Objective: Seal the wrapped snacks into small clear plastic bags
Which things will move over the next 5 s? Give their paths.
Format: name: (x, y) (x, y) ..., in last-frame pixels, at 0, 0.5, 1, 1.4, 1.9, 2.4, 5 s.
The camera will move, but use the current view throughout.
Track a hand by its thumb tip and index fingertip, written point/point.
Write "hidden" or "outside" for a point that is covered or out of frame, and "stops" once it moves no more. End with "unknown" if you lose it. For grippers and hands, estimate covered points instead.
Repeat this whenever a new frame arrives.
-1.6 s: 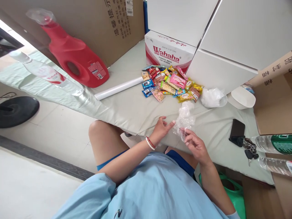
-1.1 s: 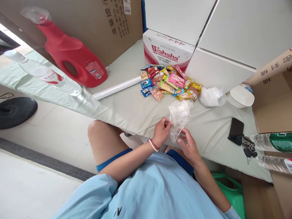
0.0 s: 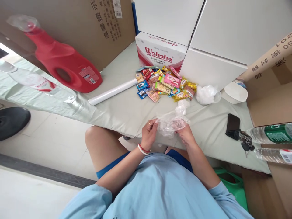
clear plastic film sheet: (170, 125) (164, 123) (165, 131) (174, 133) (161, 126) (157, 125) (159, 128)
left hand: (158, 122)/(159, 121) (156, 118)/(154, 122) (153, 125)/(151, 120) (167, 138)/(170, 127) (143, 114)/(146, 119) (138, 119)/(133, 119) (146, 122)/(148, 124)
right hand: (170, 125)/(173, 123) (173, 126)/(173, 126) (176, 126)/(178, 126) (178, 127)/(181, 127) (174, 135)/(175, 133) (177, 118)/(180, 119) unknown

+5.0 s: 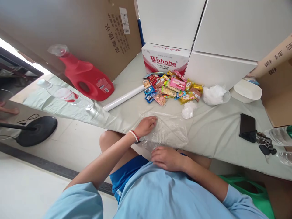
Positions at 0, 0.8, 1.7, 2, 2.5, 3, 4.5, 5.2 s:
clear plastic film sheet: (167, 131) (162, 128) (163, 131) (163, 132) (161, 131) (166, 121) (168, 126) (175, 130)
pink snack packet: (177, 85) (175, 84) (166, 125) (166, 125) (166, 125) (166, 125) (163, 127) (168, 128)
pink snack packet: (180, 76) (180, 76) (180, 74) (170, 109) (166, 123) (166, 123) (163, 124) (169, 126)
left hand: (154, 125)/(156, 127) (153, 132)/(156, 118) (152, 138)/(156, 118) (151, 138)/(156, 118) (139, 138)/(151, 126) (150, 118)/(150, 118) (159, 122)/(159, 122) (171, 134)/(173, 128)

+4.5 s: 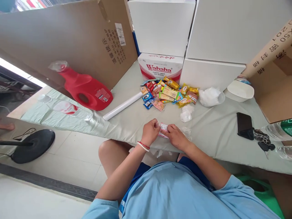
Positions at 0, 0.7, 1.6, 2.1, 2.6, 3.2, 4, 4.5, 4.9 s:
clear plastic film sheet: (169, 130) (176, 134) (178, 134) (248, 100) (234, 89) (235, 92) stops
pink snack packet: (164, 132) (169, 133) (177, 134) (248, 101) (234, 89) (235, 93) stops
pink snack packet: (164, 129) (169, 130) (177, 132) (248, 99) (234, 88) (235, 92) stops
clear plastic film sheet: (186, 116) (186, 116) (186, 116) (186, 116) (186, 116) (186, 115) (173, 136) (180, 133) (180, 139)
left hand: (159, 127)/(159, 128) (172, 139)/(174, 132) (175, 138)/(178, 132) (168, 138)/(172, 134) (167, 138)/(172, 134) (167, 134)/(169, 134) (173, 138)/(172, 134) (172, 137)/(169, 138) (171, 133)/(171, 138)
right hand: (166, 135)/(160, 133) (187, 135)/(186, 135) (183, 130)/(180, 134) (262, 96)/(261, 95) (236, 82)/(235, 83) (187, 115)/(185, 115) (178, 136)/(177, 136) (186, 135)/(185, 132) (183, 137)/(183, 135)

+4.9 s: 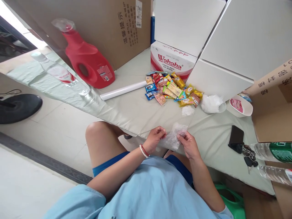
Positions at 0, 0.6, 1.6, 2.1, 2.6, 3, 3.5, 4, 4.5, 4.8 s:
clear plastic film sheet: (174, 136) (174, 131) (171, 131) (176, 130) (179, 128) (182, 129) (168, 120) (165, 120) (176, 123) (173, 121)
left hand: (166, 128)/(165, 133) (168, 129)/(167, 134) (163, 130)/(160, 124) (165, 131)/(167, 130) (173, 132)/(169, 116) (172, 131)/(170, 130) (156, 116)/(153, 120) (153, 115)/(149, 122) (165, 121)/(157, 122) (160, 110)/(156, 110)
right hand: (177, 135)/(177, 133) (182, 133)/(184, 128) (179, 133)/(177, 133) (184, 134)/(181, 132) (185, 133)/(183, 131) (203, 134)/(198, 133) (183, 120)/(187, 113) (176, 132)/(171, 131) (187, 140)/(181, 141) (190, 143)/(183, 142)

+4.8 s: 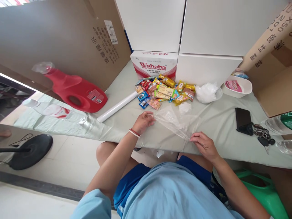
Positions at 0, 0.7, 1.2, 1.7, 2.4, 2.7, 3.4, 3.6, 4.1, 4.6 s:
clear plastic film sheet: (172, 123) (186, 138) (170, 132) (177, 136) (171, 130) (169, 129) (169, 130) (171, 134) stops
green-edged wafer snack packets: (164, 92) (164, 92) (164, 92) (164, 92) (164, 92) (162, 91) (160, 88) (161, 114) (161, 126) (164, 124)
left hand: (156, 116)/(153, 116) (174, 131)/(174, 131) (146, 124)/(145, 122) (163, 132)/(166, 128) (155, 131)/(151, 121) (156, 131)/(153, 122) stops
right hand: (195, 140)/(188, 142) (198, 130)/(196, 125) (187, 119)/(188, 123) (194, 131)/(193, 135) (177, 112)/(177, 111) (168, 95)/(168, 87) (165, 93)/(164, 85) (166, 112)/(162, 107) (167, 130)/(163, 120) (169, 128)/(166, 118)

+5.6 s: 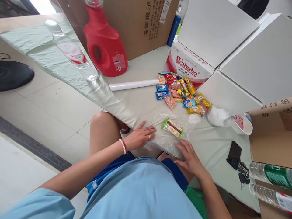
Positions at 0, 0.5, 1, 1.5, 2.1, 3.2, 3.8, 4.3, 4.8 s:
clear plastic film sheet: (168, 135) (174, 131) (177, 129) (176, 126) (166, 127) (176, 130) (167, 124) (166, 124) (178, 125)
green-edged wafer snack packets: (173, 128) (173, 128) (173, 128) (173, 129) (166, 127) (172, 129) (166, 124) (166, 124) (178, 126)
left hand: (149, 140)/(157, 138) (160, 120)/(159, 121) (164, 122)/(166, 119) (169, 129)/(171, 126) (160, 126)/(165, 127) (169, 139)/(173, 130) (166, 137)/(173, 132) (163, 130)/(169, 117) (176, 126)/(176, 121)
right hand: (176, 157)/(175, 144) (192, 138)/(189, 138) (182, 112)/(182, 113) (171, 105)/(171, 105) (172, 132)/(165, 127) (184, 132)/(183, 127) (172, 123)/(169, 125) (167, 129)/(167, 122) (181, 127)/(177, 130)

